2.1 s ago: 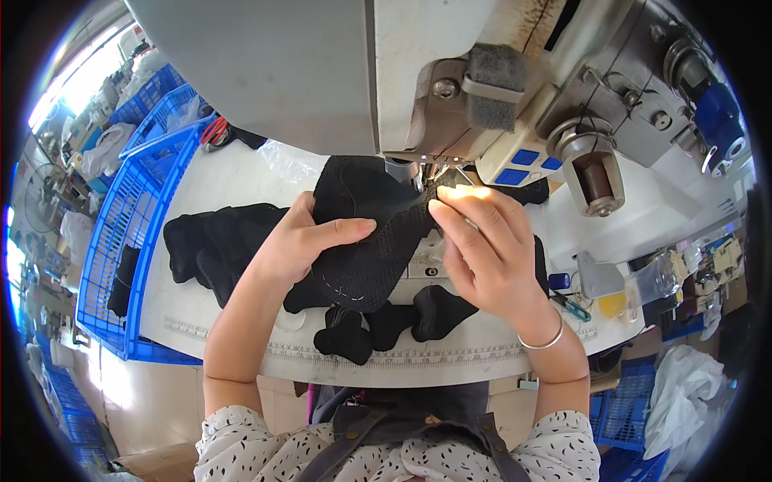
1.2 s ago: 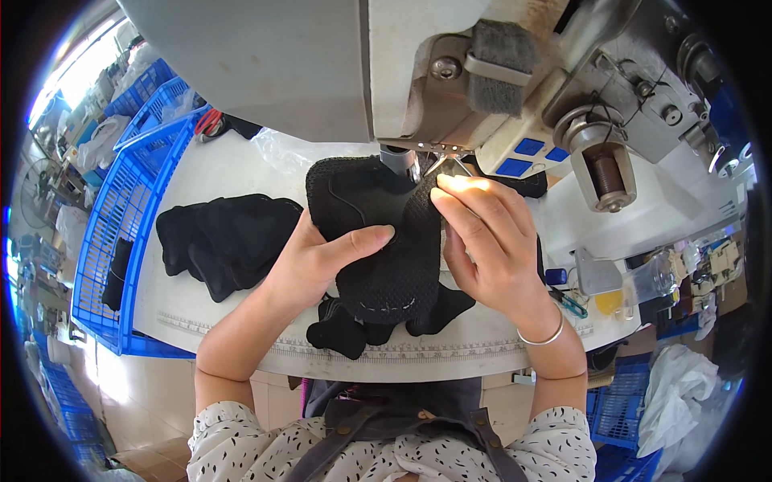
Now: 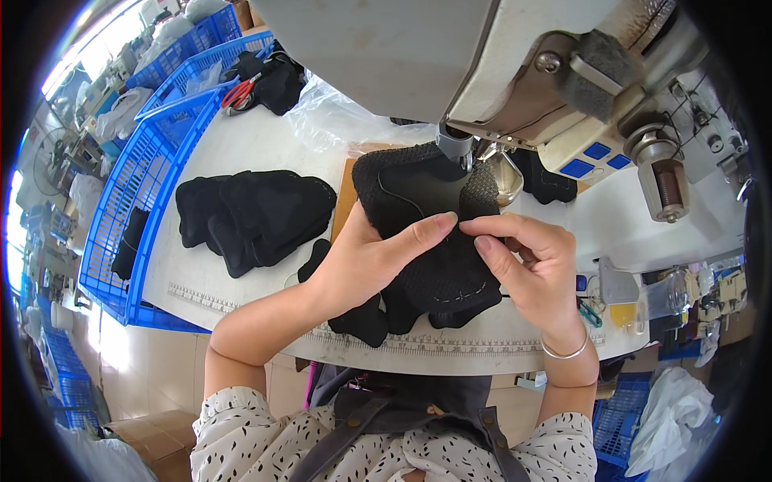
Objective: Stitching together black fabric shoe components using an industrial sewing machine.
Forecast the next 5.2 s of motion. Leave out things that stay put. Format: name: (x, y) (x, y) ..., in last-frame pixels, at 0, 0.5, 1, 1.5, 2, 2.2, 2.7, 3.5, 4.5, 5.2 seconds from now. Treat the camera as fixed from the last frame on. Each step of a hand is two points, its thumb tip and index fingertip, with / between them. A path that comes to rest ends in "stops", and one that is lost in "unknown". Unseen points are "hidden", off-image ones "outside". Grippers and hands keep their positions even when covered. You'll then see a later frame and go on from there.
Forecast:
black mesh shoe tongue with stitched overlay: (425, 227) (425, 223) (442, 222) (449, 214) (454, 206) (447, 206) (450, 200) (455, 190) (432, 183) (423, 185)
left hand: (445, 215)/(449, 200) (438, 224)/(441, 197) (463, 231)/(460, 215) (474, 224)/(469, 220) (465, 203)/(459, 198) (457, 197)/(448, 187) (450, 189)/(445, 177) (446, 171)/(444, 173) (382, 128)/(405, 153) (403, 167)/(409, 173)
right hand: (479, 241)/(470, 226) (478, 247)/(470, 225) (499, 224)/(495, 192) unknown

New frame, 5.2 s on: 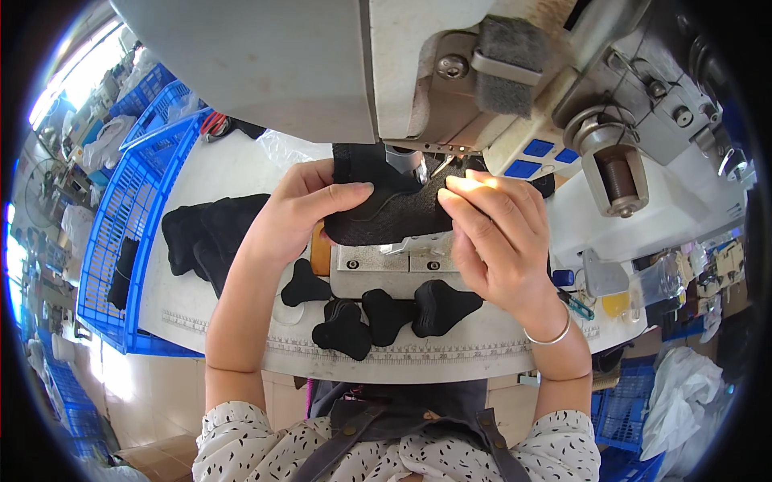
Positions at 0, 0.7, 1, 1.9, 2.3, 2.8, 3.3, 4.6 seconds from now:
black mesh shoe tongue with stitched overlay: (386, 199) (388, 206) (385, 204) (401, 209) (402, 208) (402, 204) (403, 202) (402, 191)
left hand: (364, 183)/(374, 187) (400, 224)/(397, 213) (395, 219)/(393, 209) (429, 234)/(426, 246) (428, 226)/(425, 243) (416, 215)/(417, 232) (415, 209)/(416, 232) (398, 186)/(400, 210)
right hand: (471, 221)/(457, 198) (474, 225)/(455, 202) (474, 227)/(455, 200) (495, 217)/(470, 193) (496, 213)/(469, 191) (495, 210)/(468, 187) (495, 206)/(464, 181) (491, 216)/(464, 182)

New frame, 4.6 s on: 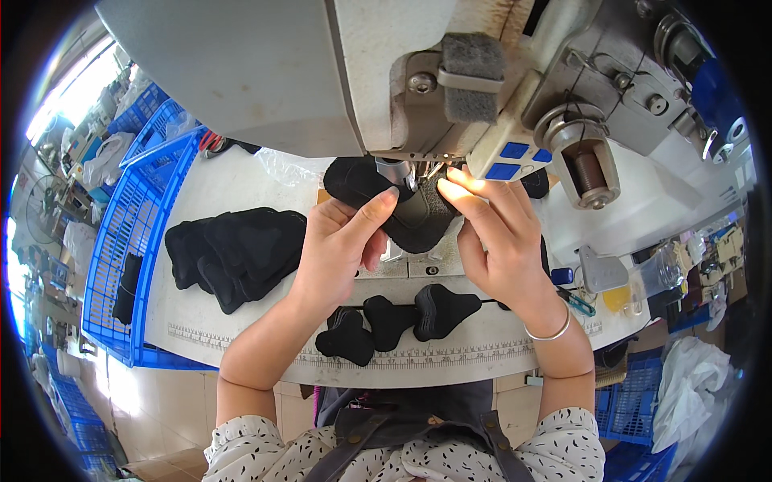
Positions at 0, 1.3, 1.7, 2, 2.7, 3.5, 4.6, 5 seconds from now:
black mesh shoe tongue with stitched overlay: (396, 199) (251, 251) stops
black mesh shoe tongue with chalk marks: (502, 297) (502, 297) (511, 274) (517, 275) (354, 356) (368, 348) (382, 336) (385, 335)
small black overlay patch: hidden (314, 287) (308, 290) (310, 289) (410, 344) (411, 349) (410, 358) (409, 360)
left hand: (389, 194)/(393, 217) (312, 295)/(297, 277) (311, 298)/(302, 264) (311, 296)/(301, 267) (378, 329)/(369, 321) (401, 332)/(406, 302) (410, 342)/(411, 333) (409, 341)/(410, 331)
right hand: (481, 218)/(453, 187) (533, 279)/(544, 257) (528, 286)/(553, 251) (535, 281)/(554, 244) (476, 333)/(461, 317) (438, 343)/(461, 349) (435, 355)/(456, 357) (433, 355)/(453, 358)

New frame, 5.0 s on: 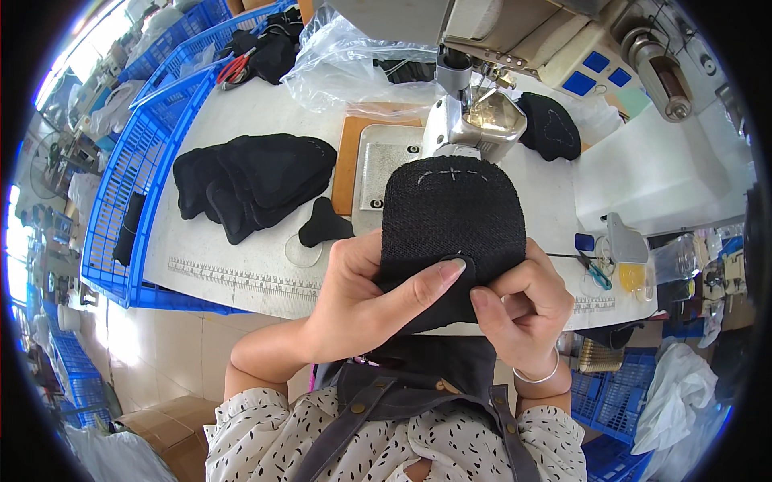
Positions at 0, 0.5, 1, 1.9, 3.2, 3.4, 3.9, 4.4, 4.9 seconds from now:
black mesh shoe tongue with chalk marks: (452, 239) (419, 225) (413, 217) (428, 169) (450, 142) (448, 143) (450, 135) stops
small black overlay patch: (444, 295) (434, 279) (436, 275) (433, 199) (450, 141) (447, 139) (455, 137) (451, 136) (449, 131)
left hand: (452, 269)/(451, 260) (423, 244)/(433, 224) (406, 239)/(418, 216) (421, 157)/(429, 145) (446, 98)/(457, 87) (439, 97)/(453, 86) (440, 117)/(441, 116) (442, 133)/(435, 142) (398, 84)/(428, 143)
right hand: (470, 293)/(491, 298) (475, 301)/(494, 288) (481, 300)/(497, 292) (477, 196)/(487, 216) (493, 157)/(492, 179) (489, 159)/(496, 186) (489, 150)/(498, 187) (499, 145)/(499, 183) (501, 144)/(497, 182)

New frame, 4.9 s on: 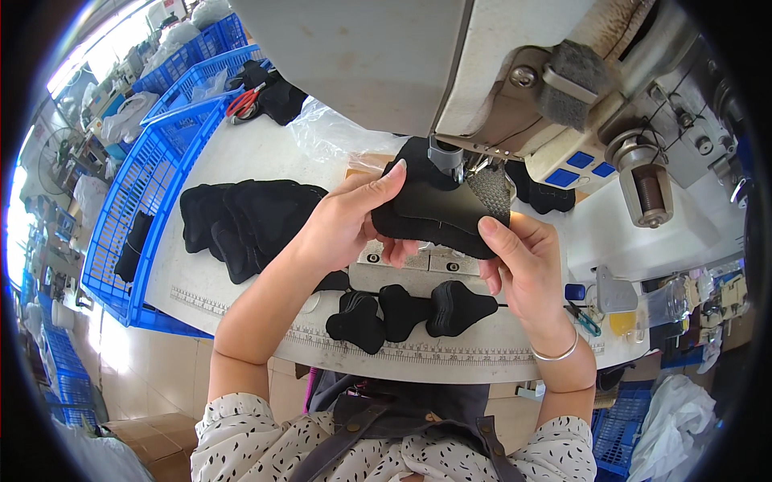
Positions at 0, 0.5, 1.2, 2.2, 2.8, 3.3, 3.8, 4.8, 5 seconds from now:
black mesh shoe tongue with chalk marks: (440, 200) (443, 200) (440, 200) (438, 199) (431, 200) (430, 195) (435, 190) (436, 182) (436, 181)
small black overlay patch: (440, 202) (443, 202) (443, 204) (441, 205) (437, 198) (434, 191) (441, 192) (433, 176) (433, 175)
left hand: (394, 155)/(421, 212) (406, 169)/(419, 219) (425, 200)/(420, 221) (441, 205)/(436, 229) (445, 207)/(440, 218) (436, 194)/(429, 202) (429, 180)/(430, 182) (427, 159)/(442, 162) (422, 159)/(435, 160)
right hand: (489, 218)/(483, 251) (492, 215)/(485, 249) (480, 220)/(483, 255) (481, 221)/(494, 257) (512, 232)/(493, 206) (514, 231)/(496, 201) (504, 235)/(490, 203) (501, 228)/(489, 188) (502, 226)/(491, 186)

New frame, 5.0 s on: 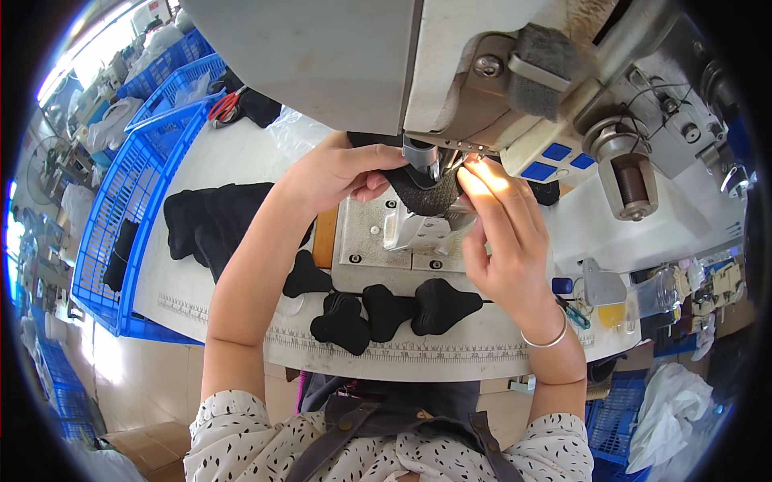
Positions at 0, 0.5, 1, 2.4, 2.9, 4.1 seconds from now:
black mesh shoe tongue with chalk marks: (413, 178) (410, 176) (391, 175) (382, 179) (384, 211) (386, 221)
small black overlay patch: (410, 172) (404, 171) (389, 168) (387, 174) (398, 200) (408, 215)
left hand: (398, 157)/(412, 158) (393, 155)/(405, 166) (394, 171)/(389, 191) (378, 180)/(385, 200) (407, 233)/(414, 217) (426, 239)/(420, 267)
right hand: (482, 222)/(470, 182) (472, 226)/(458, 188) (480, 236)/(460, 196) (488, 225)/(468, 182) (487, 224)/(464, 183) (474, 242)/(458, 234)

